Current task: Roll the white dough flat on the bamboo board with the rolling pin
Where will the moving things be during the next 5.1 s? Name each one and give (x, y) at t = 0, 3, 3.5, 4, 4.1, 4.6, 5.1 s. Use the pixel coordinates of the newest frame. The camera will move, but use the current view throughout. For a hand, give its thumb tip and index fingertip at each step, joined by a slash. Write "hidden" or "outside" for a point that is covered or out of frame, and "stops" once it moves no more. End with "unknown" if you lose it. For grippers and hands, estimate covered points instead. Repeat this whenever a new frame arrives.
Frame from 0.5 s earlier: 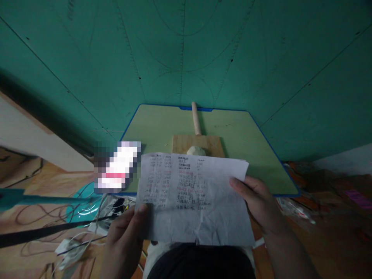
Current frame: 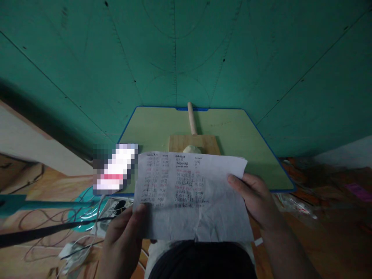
white handwritten paper sheet: (191, 198) (209, 200) (207, 208) (210, 217) (212, 219) (232, 219) (221, 240)
right hand: (226, 176)/(217, 181) (247, 183)/(245, 196) (252, 186)/(239, 191) (246, 188)/(240, 201) (244, 189)/(243, 203) (247, 204)/(254, 227) (254, 203)/(251, 216)

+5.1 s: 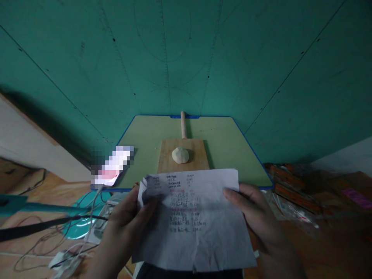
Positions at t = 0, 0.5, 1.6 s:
white handwritten paper sheet: (193, 220) (187, 221) (165, 248)
left hand: (159, 196)/(158, 193) (150, 195)/(152, 195) (131, 243)/(131, 240)
right hand: (222, 189)/(223, 204) (220, 188)/(220, 199) (195, 214)/(199, 226)

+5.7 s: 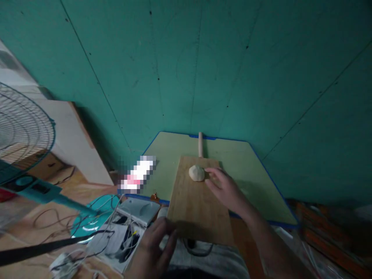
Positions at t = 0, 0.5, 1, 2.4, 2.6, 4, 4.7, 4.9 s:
white dough ball: (196, 173) (202, 188) hidden (203, 191) (204, 188) (207, 172) (206, 185) (205, 182)
left hand: (174, 235)/(177, 233) (196, 248)/(193, 199) (199, 244)/(192, 199) (199, 201)/(205, 187) (205, 196)/(206, 186) (198, 171)/(198, 177) (193, 170)/(192, 178) (193, 168)/(192, 179)
right hand: (206, 183)/(203, 173) (198, 190)/(193, 186) (198, 166)/(192, 165) (216, 196)/(207, 184) (209, 190)/(206, 183) (213, 180)/(208, 176) (223, 171)/(217, 181) (224, 170)/(215, 176)

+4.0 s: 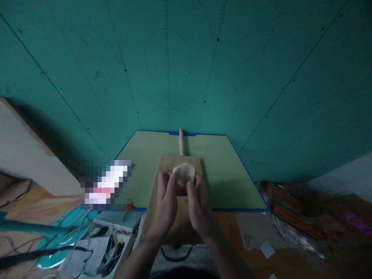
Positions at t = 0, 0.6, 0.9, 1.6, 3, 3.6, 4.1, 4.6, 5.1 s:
white dough ball: (184, 174) (181, 188) (181, 185) (177, 183) (174, 185) hidden hidden hidden (188, 180)
left hand: (174, 174)/(176, 179) (167, 174)/(168, 181) (168, 172)/(169, 183) unknown
right hand: (190, 181)/(186, 176) (199, 171)/(194, 182) (200, 170)/(192, 177) (180, 189)/(179, 177) (178, 183)/(176, 191) (184, 146)/(187, 152) (180, 152)/(176, 155) (169, 189)/(167, 190) (183, 177)/(177, 170)

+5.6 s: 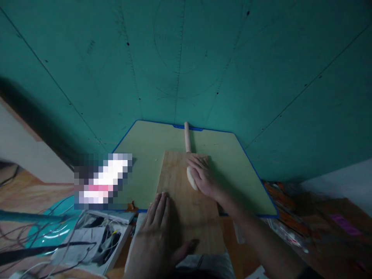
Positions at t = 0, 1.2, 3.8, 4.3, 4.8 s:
white dough ball: (192, 178) (186, 177) hidden (168, 205) (161, 207)
left hand: (189, 238)/(171, 196) (151, 159)/(153, 162) unknown
right hand: (190, 171)/(184, 162) (185, 178)/(182, 170) (165, 191)/(162, 162) (221, 179)/(212, 168) (226, 189)/(219, 182)

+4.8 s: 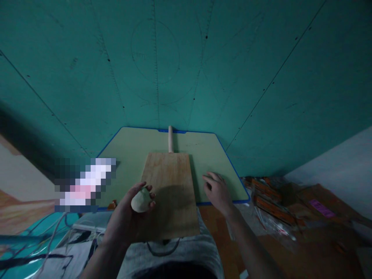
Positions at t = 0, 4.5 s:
white dough ball: (141, 201) (161, 193)
left hand: (143, 186)/(143, 184) (158, 186)/(175, 185)
right hand: (206, 183)/(200, 178) (148, 206)/(144, 178)

